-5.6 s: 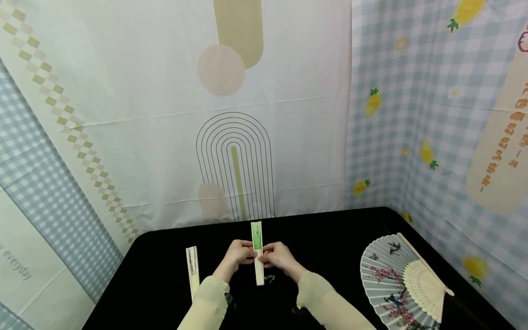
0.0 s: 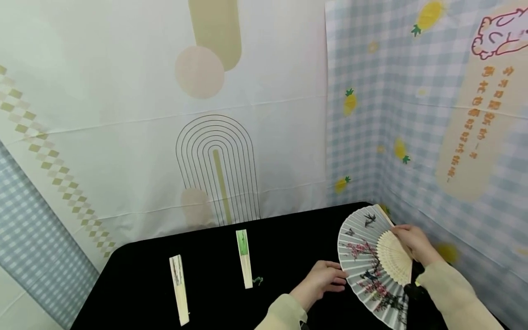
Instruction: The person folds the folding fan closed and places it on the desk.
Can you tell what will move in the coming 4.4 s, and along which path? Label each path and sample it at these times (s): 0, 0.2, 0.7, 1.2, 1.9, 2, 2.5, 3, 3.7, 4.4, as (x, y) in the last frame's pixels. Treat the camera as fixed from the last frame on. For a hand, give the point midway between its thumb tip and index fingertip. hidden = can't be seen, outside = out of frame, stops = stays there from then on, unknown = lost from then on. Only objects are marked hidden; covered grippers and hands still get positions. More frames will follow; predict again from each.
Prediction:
white folding fan with blossoms and birds: hidden (372, 256) (350, 233) (337, 215) (317, 201) (316, 200) (307, 195) (306, 194) (293, 191) (289, 190)
left hand: (349, 271) (343, 263) (329, 248) (315, 242) (284, 230) (281, 231) (273, 233) (267, 228) (241, 218) (233, 215)

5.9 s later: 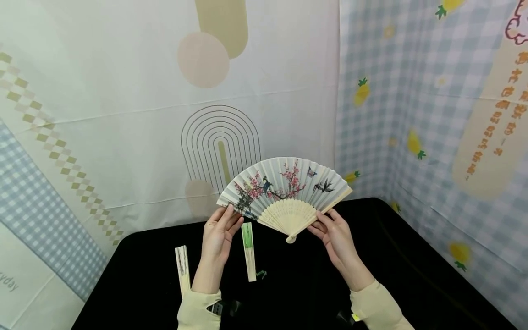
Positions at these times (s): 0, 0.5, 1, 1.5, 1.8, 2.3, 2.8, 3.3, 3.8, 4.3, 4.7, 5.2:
white folding fan with blossoms and birds: (286, 197) (282, 202) (281, 205) (279, 207) (279, 210) (280, 214) (279, 216) (280, 221) (280, 223) (280, 224) (281, 227) (281, 228)
left hand: (235, 203) (233, 205) (234, 207) (231, 207) (232, 206) (235, 206) (240, 208) (243, 210) (247, 210) (247, 210) (250, 211) (250, 213)
right hand: (319, 206) (314, 210) (311, 212) (308, 212) (307, 214) (306, 217) (304, 219) (301, 222) (301, 223) (300, 224) stops

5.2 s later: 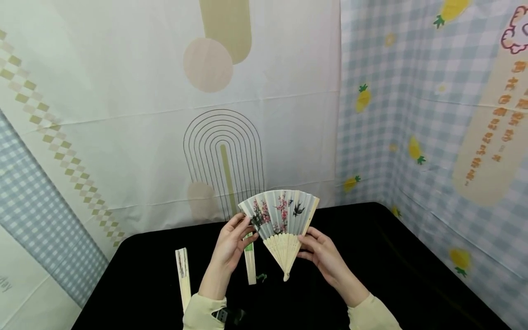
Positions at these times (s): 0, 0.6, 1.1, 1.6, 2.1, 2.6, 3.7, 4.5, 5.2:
left hand: (250, 216) (253, 217) (253, 217) (255, 216) (258, 217) (259, 218) (263, 223) stops

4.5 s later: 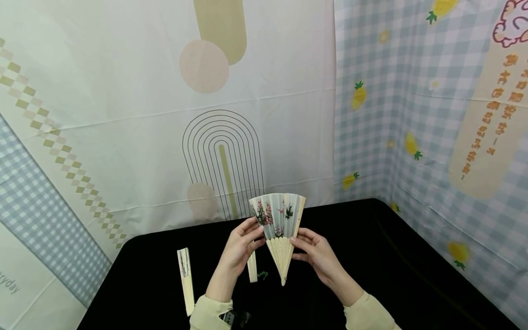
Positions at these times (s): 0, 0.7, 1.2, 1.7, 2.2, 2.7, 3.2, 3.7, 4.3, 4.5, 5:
left hand: (262, 222) (263, 223) (264, 223) (266, 223) (265, 224) (265, 224) (268, 226) stops

